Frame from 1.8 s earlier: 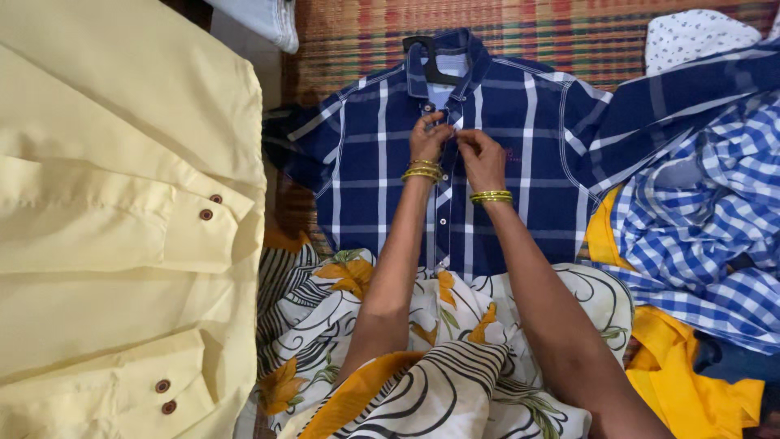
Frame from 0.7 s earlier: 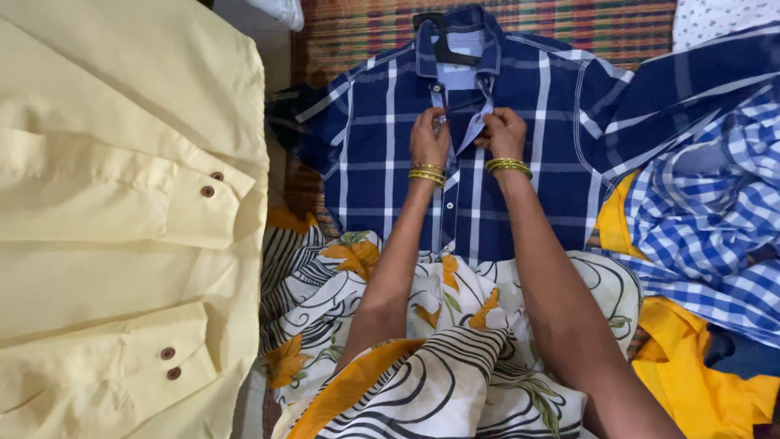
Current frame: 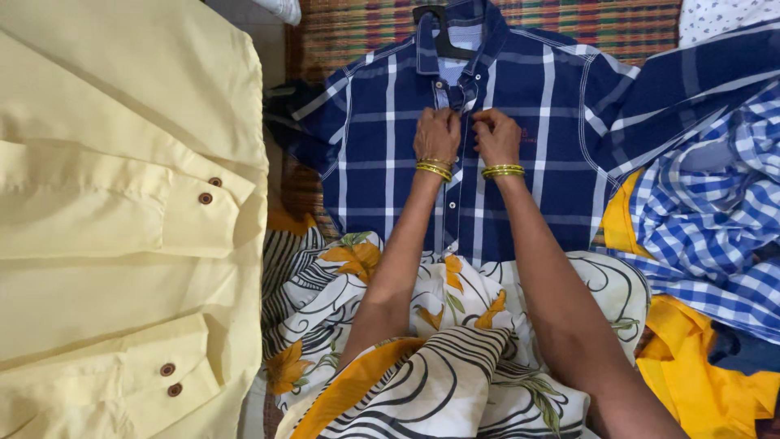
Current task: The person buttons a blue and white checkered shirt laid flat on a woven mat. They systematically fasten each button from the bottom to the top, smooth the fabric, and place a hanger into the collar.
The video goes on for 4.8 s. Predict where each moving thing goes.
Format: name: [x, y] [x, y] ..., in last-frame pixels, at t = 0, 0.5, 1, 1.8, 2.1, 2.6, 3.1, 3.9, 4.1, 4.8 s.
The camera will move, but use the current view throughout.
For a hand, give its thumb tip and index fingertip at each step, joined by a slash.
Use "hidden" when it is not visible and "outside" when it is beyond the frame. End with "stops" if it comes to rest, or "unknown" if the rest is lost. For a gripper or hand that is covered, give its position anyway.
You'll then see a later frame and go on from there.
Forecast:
left hand: [457, 115]/[451, 115] [467, 131]/[470, 118] [449, 118]/[446, 114] [460, 116]/[460, 113] [461, 118]/[460, 114] [463, 118]/[461, 116] [459, 119]/[452, 115] [419, 107]/[398, 78] [388, 92]/[369, 67] [418, 70]/[402, 44]
right hand: [480, 121]/[475, 116] [473, 115]/[476, 117] [480, 117]/[482, 120] [472, 119]/[476, 119] [471, 119]/[477, 118] [472, 121]/[470, 122] [466, 120]/[469, 122] [499, 107]/[511, 87] [491, 109]/[514, 74] [501, 95]/[518, 66]

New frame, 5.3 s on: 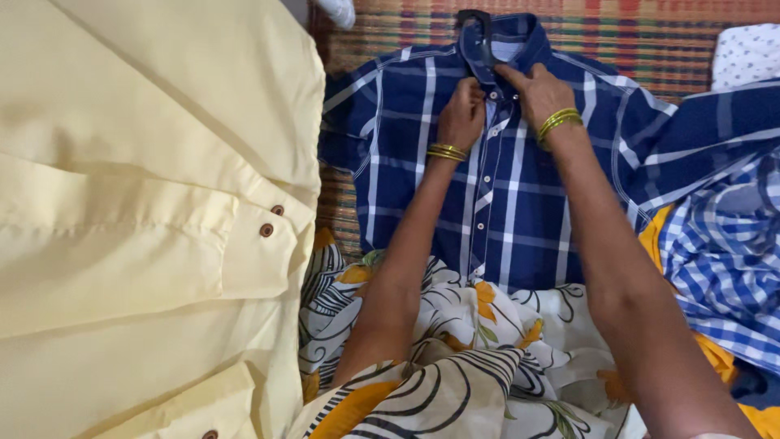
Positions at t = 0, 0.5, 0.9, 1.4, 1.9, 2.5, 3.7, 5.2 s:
left hand: [482, 98]/[477, 81] [496, 100]/[487, 94] [494, 103]/[489, 99] [508, 108]/[501, 91] [517, 99]/[513, 98] [504, 128]/[512, 107] [504, 99]/[498, 95] [502, 105]/[499, 99]
right hand: [530, 90]/[502, 66] [522, 95]/[518, 81] [533, 93]/[530, 86] [559, 81]/[555, 77] [561, 84]/[564, 74] [524, 108]/[522, 114] [525, 107]/[528, 110] [516, 103]/[516, 112]

